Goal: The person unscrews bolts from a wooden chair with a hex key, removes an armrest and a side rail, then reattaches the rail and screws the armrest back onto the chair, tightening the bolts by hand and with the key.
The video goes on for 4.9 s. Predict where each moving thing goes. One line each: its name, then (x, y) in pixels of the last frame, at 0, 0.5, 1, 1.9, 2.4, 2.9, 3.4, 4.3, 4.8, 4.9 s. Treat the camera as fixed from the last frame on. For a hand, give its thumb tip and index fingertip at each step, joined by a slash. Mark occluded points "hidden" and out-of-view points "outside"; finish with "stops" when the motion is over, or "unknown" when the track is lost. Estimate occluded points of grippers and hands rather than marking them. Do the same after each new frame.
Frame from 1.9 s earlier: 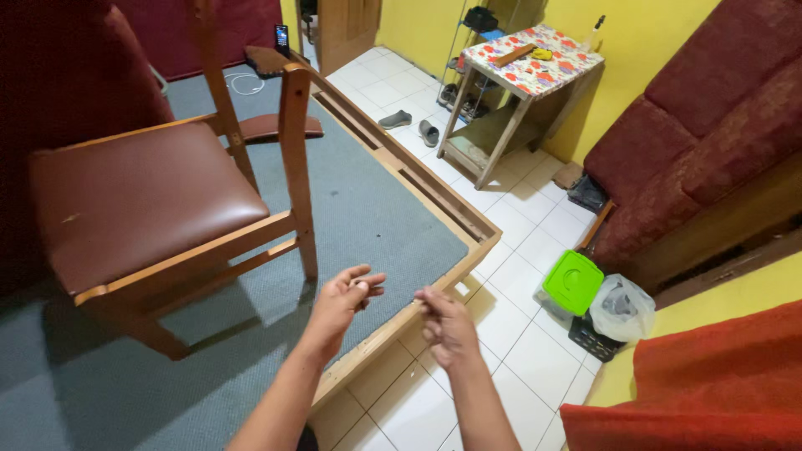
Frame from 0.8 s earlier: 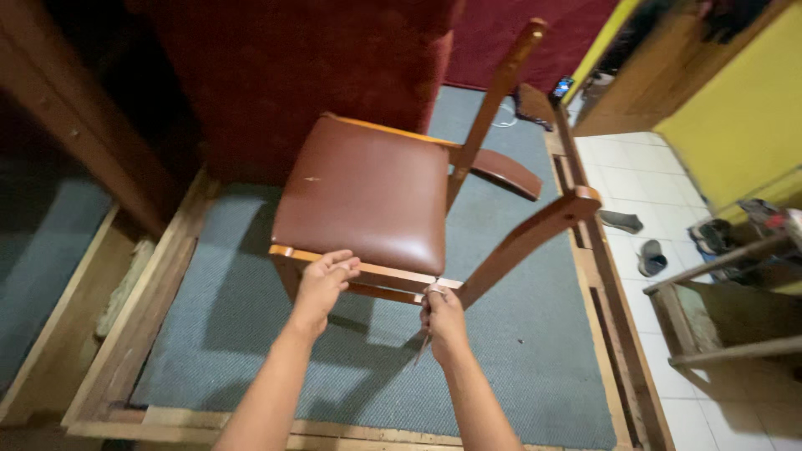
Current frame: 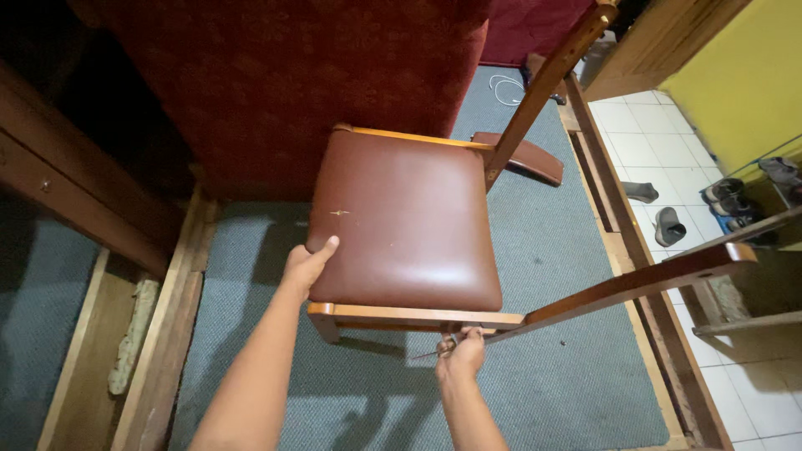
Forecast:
wooden chair with brown padded seat: (407, 225) (423, 239) (432, 256) (430, 269) (429, 271) (426, 273) (449, 280) (465, 285) (473, 293) (471, 294)
metal hex key: (436, 352) (465, 358) hidden hidden hidden hidden hidden (594, 355) (606, 382) (600, 385)
left hand: (336, 240)/(334, 252) (355, 265)/(344, 276) (390, 311)/(390, 320) (351, 206)/(329, 175) (334, 234)/(310, 214) (294, 226)/(297, 241) (328, 256)/(338, 262) (359, 267)/(374, 280) (364, 291)/(382, 304) (367, 294)/(382, 306)
right hand: (474, 329)/(467, 331) (502, 331)/(498, 334) (546, 305)/(540, 311) (498, 326)/(481, 352) (514, 317)/(509, 349) (518, 298)/(510, 322) (549, 319)/(538, 345) (577, 341)/(586, 360) (584, 337)/(594, 357) (575, 335)/(586, 350)

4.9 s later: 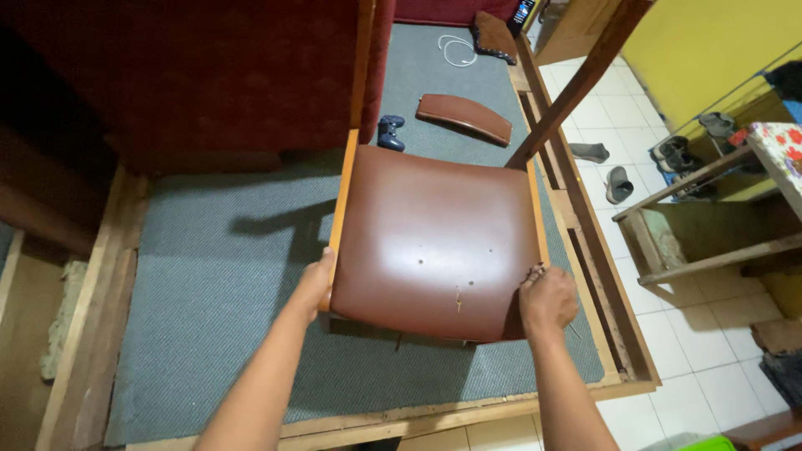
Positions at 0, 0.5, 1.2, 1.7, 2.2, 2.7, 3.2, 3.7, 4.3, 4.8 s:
metal hex key: (561, 309) (371, 287) (324, 299) (324, 302) (317, 302) (316, 304) (317, 308) (314, 316) (310, 319) (311, 322)
dark metal bolt: hidden (360, 293) (298, 284) (302, 282) (304, 285) (303, 287) (305, 290) (307, 288) stops
left hand: (334, 249)/(351, 262) (345, 267)/(348, 265) (291, 280)/(287, 277) (294, 279)/(293, 277) (297, 282)/(294, 289) (298, 283)/(298, 283) (299, 284)/(296, 296) (304, 282)/(303, 292) (307, 289)/(308, 288) (305, 280)/(306, 289)
right hand: (537, 267)/(547, 280) (359, 293)/(371, 292) (309, 295)/(318, 303) (311, 300)/(319, 307) (305, 301)/(314, 308) (305, 302)/(314, 309) (304, 307)/(312, 315) (301, 316)/(308, 326) (298, 319)/(304, 331) (299, 324)/(307, 333)

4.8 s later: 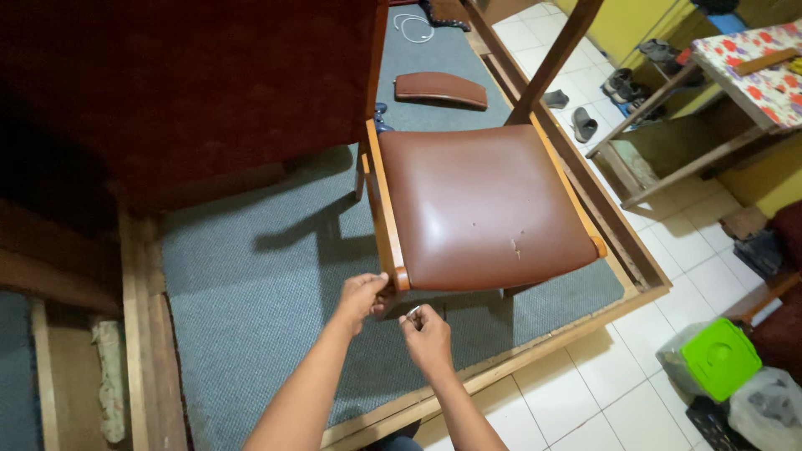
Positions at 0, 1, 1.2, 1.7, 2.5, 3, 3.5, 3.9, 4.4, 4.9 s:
left hand: (384, 279)/(386, 287) (386, 283)/(387, 296) (390, 287)/(391, 293) (389, 277)/(392, 294) (393, 281)/(394, 300) (395, 279)/(394, 297) (401, 285)/(398, 296) stops

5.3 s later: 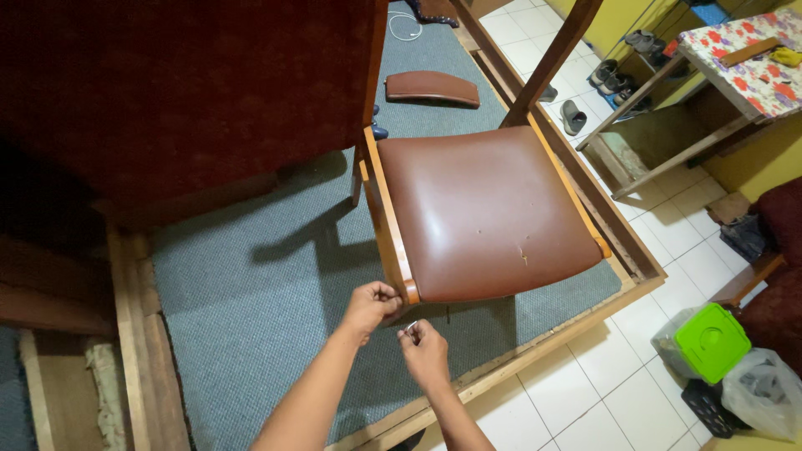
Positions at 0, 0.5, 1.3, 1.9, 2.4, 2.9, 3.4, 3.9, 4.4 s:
metal hex key: (411, 327) (400, 317) (372, 300) (364, 297) (361, 298) (361, 299) (360, 302) stops
left hand: (399, 300)/(397, 295) (389, 308)/(390, 317) (341, 293)/(346, 295) (336, 298)/(341, 300) (334, 297)/(338, 303) (333, 302)/(337, 306) (334, 305)/(339, 308) (328, 299)/(342, 303) (339, 303)/(348, 304)
right hand: (402, 332)/(411, 338) (397, 326)/(394, 323) (398, 301)/(394, 301) (391, 291)/(390, 292) (388, 290)/(387, 291) (388, 291)/(387, 289) (390, 292)/(387, 291) (380, 293)/(378, 296) (380, 293)/(376, 299)

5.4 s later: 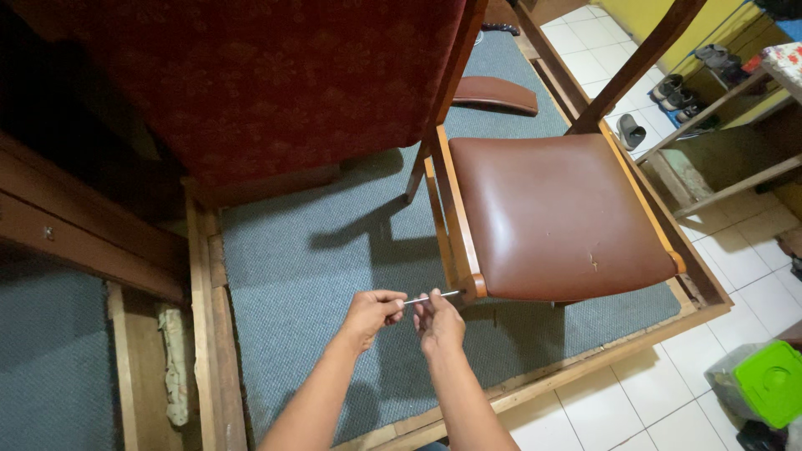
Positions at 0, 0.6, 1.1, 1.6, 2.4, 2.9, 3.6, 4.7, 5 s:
left hand: (401, 302)/(406, 296) (402, 301)/(404, 312) (398, 293)/(400, 298) (401, 305)/(406, 308) (395, 297)/(399, 306) (395, 290)/(398, 302) (395, 295)/(399, 311) stops

